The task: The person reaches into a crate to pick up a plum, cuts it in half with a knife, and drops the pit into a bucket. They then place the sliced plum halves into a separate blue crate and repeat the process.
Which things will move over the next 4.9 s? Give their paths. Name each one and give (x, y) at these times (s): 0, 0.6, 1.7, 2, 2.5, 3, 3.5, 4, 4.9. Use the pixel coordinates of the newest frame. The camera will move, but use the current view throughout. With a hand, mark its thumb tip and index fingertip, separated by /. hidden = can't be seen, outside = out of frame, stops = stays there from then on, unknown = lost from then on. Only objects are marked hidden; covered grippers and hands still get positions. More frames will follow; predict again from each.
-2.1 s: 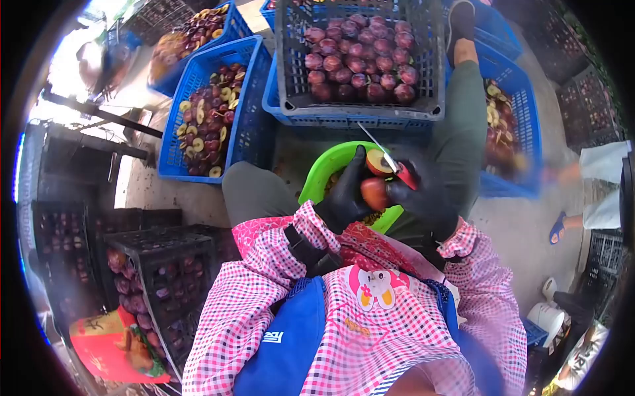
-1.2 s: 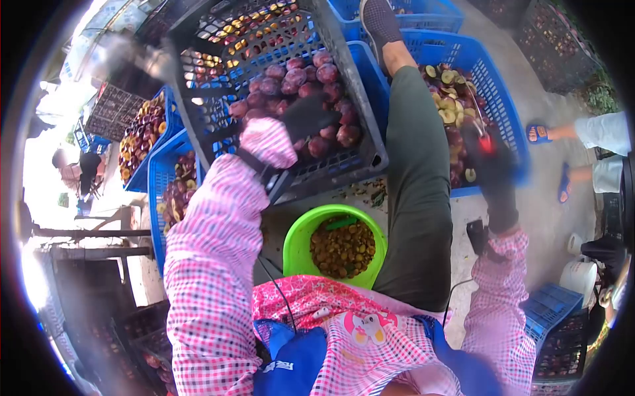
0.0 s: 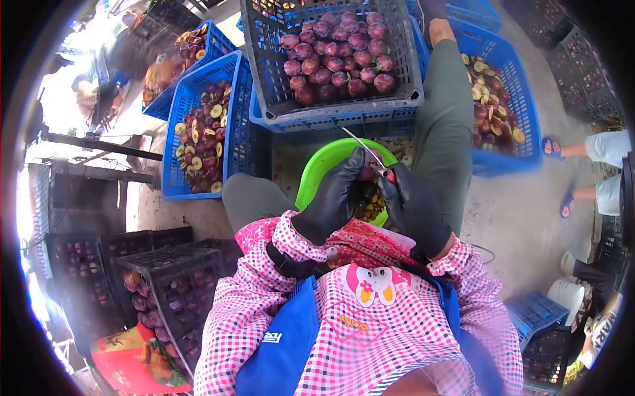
red-handled curved knife: (378, 163) (382, 155) (378, 160) (382, 162) (381, 165) (390, 144) (393, 160) (368, 170) (520, 125)
purple plum: (369, 165) (372, 155) (371, 146) (373, 145) (371, 147) (383, 164) (383, 183) (364, 214) hidden
left hand: (354, 153)/(376, 156) (366, 153)/(383, 155) (363, 143)/(376, 137) (370, 146)/(376, 134) (370, 153)/(371, 135) (369, 154)/(386, 148) (372, 172)/(384, 179) (354, 159)/(383, 174) (379, 88)/(384, 85)
right hand: (381, 183)/(389, 181) (381, 173)/(390, 170) (375, 178)/(384, 172) (377, 180)/(385, 169) (377, 179)/(383, 173) (371, 176)/(387, 148) (391, 190)/(388, 174) (372, 190)/(375, 161) (511, 122)/(510, 121)

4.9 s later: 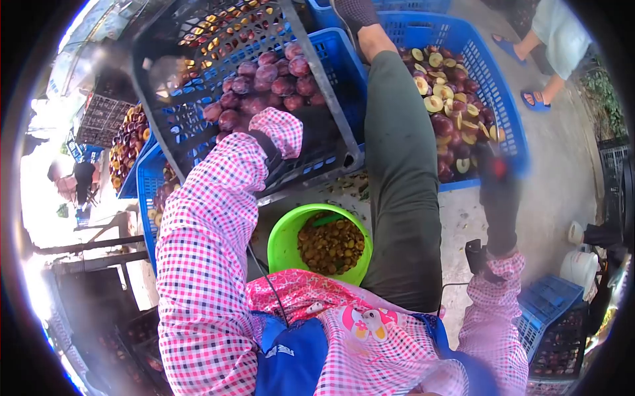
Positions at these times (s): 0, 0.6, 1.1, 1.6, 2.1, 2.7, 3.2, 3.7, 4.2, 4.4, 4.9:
red-handled curved knife: (495, 154) (355, 249) (316, 278) (319, 263) (314, 266) (318, 266) (320, 266) (315, 258) (318, 261) (301, 312) (311, 258)
purple plum: hidden (313, 253) (304, 275) (303, 270) (291, 255) (298, 264) (298, 263) (299, 255) (317, 278) (320, 303) (313, 298)
left hand: (318, 139)/(323, 131) (299, 250)/(328, 236) (282, 276)/(309, 259) (297, 273)/(307, 248) (292, 268)/(291, 240) (301, 277)/(291, 241) (286, 276)/(299, 243) (300, 268)/(287, 236) (286, 271)/(313, 253) (310, 275)/(323, 259) (298, 263)/(327, 256)
right hand: (482, 155)/(481, 151) (365, 272)/(363, 262) (323, 299)/(330, 287) (329, 285)/(337, 280) (322, 286)/(328, 275) (321, 286)/(323, 271) (320, 284)/(325, 272) (316, 284)/(321, 271) (301, 299)/(315, 263) (317, 312)/(310, 291) (316, 288)/(324, 254)

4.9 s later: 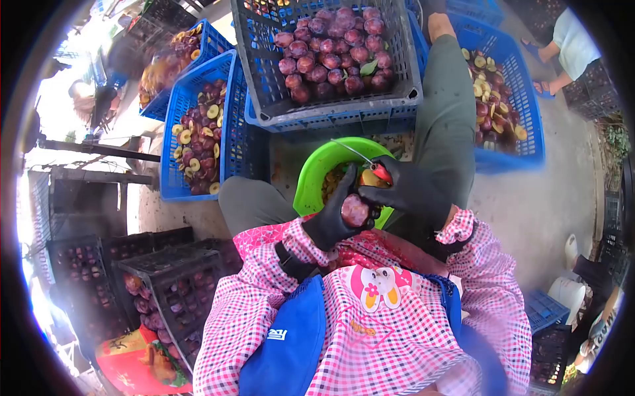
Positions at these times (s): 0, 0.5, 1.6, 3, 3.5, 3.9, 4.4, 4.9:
red-handled curved knife: (368, 161) (513, 94) (388, 144) (377, 163) (378, 164) (379, 165) (378, 163) (392, 137)
purple plum: hidden hidden (363, 148) (362, 148) (367, 152) (368, 148) (366, 147) (379, 161)
left hand: (351, 168)/(378, 170) (308, 71)/(309, 54) (339, 126)/(373, 132) (357, 152)/(361, 137) (360, 156)/(372, 144) (370, 155)/(369, 131) (365, 153)/(366, 136) (355, 151)/(376, 149)
right hand: (368, 191)/(378, 164) (503, 95)/(508, 90) (392, 167)/(397, 160) (383, 187)/(390, 180) (380, 184)/(385, 172) (379, 186)/(384, 170) (376, 182)/(382, 172) (364, 182)/(386, 146)

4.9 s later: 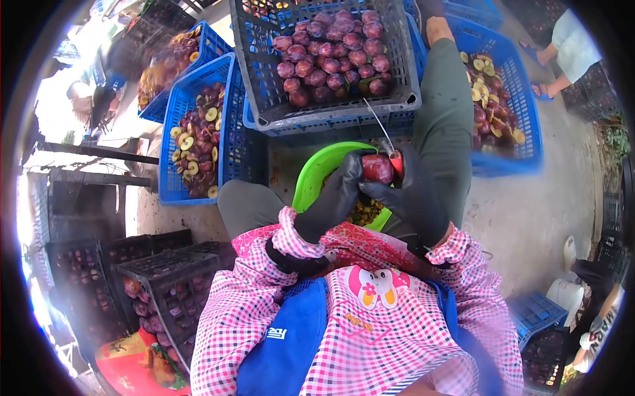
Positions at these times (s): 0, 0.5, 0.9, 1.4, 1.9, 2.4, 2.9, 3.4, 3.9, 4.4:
red-handled curved knife: (390, 145) (388, 169) (367, 172) (505, 92) (503, 120) (413, 114) (380, 147) (393, 145) (376, 150) (379, 149)
purple plum: (377, 168) (379, 200) (356, 208) (481, 92) hidden hidden hidden hidden hidden hidden
purple plum: hidden hidden hidden hidden hidden (369, 104) (368, 149) (362, 130) (369, 137) (373, 135)
left hand: (353, 159)/(374, 155) (363, 171)/(381, 188) (361, 200)/(367, 168) (185, 114)/(185, 109) (352, 24)/(349, 12) (350, 84)/(374, 95) (351, 134)/(377, 138) (356, 134)/(360, 112) (364, 143)/(367, 125) (363, 136)/(372, 119)
right hand: (362, 190)/(384, 154) (383, 188)/(394, 165) (363, 200)/(370, 165) (484, 95)/(490, 93) (498, 121)/(497, 120) (417, 138)/(417, 128) (379, 169)/(389, 160) (391, 170)/(387, 170) (378, 172)/(385, 165) (378, 172)/(383, 163)

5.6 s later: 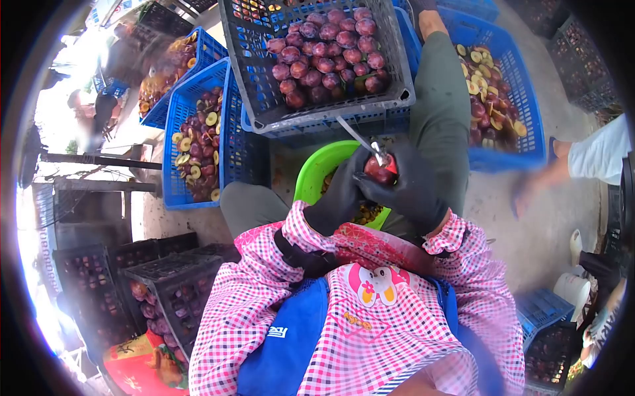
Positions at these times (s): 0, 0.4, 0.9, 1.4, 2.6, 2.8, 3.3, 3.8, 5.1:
red-handled curved knife: (375, 152) (361, 199) (392, 136) (496, 98) (375, 155) (365, 160) (369, 151) (368, 159) (369, 166)
purple plum: (380, 169) (377, 206) (345, 206) hidden hidden hidden hidden hidden hidden
purple plum: hidden hidden hidden hidden (353, 158) (353, 162) (355, 157) (348, 143) (358, 149)
left hand: (373, 166)/(385, 157) (379, 193)/(396, 198) (333, 150)/(361, 165) (316, 36)/(312, 37) (328, 147)/(358, 148) (329, 153)/(357, 151) (348, 153)/(357, 139) (335, 144)/(350, 131) (348, 155)/(359, 133)
right hand: (359, 184)/(382, 153) (370, 203)/(374, 188) (386, 161)/(395, 138) (486, 107)/(490, 102) (377, 179)/(381, 178) (367, 182)/(375, 177) (376, 174)/(372, 179) (370, 180)/(377, 173) (368, 184)/(372, 171)

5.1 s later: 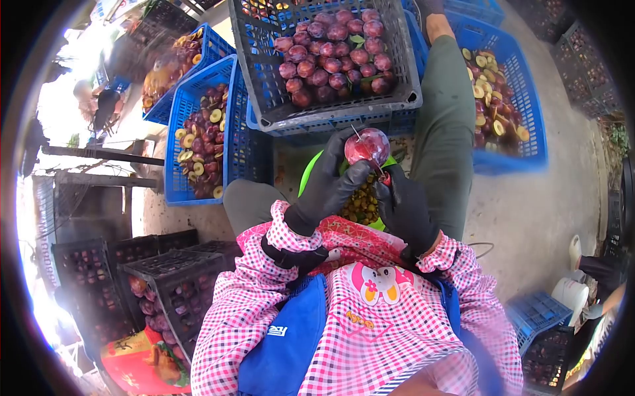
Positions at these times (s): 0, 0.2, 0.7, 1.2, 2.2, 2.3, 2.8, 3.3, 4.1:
red-handled curved knife: (377, 166) (374, 167) (388, 142) (367, 190) (354, 160) (338, 150) (502, 65) (496, 74) (388, 146)
purple plum: (367, 148) (363, 151) (376, 167) (379, 203) (336, 158) (325, 143) hidden hidden hidden
left hand: (358, 154)/(368, 133) (362, 159)/(365, 136) (353, 157)/(377, 158) (367, 179)/(386, 189) (311, 149)/(347, 141) (297, 136)/(334, 127) (273, 54)/(261, 47) (315, 42)/(316, 39) (330, 138)/(353, 131)
right hand: (375, 184)/(380, 172) (374, 186)/(378, 175) (363, 183)/(382, 147) (371, 201)/(374, 177) (352, 188)/(364, 157) (341, 176)/(353, 141) (479, 65)/(495, 64) (483, 93)/(485, 85) (389, 167)/(392, 166)

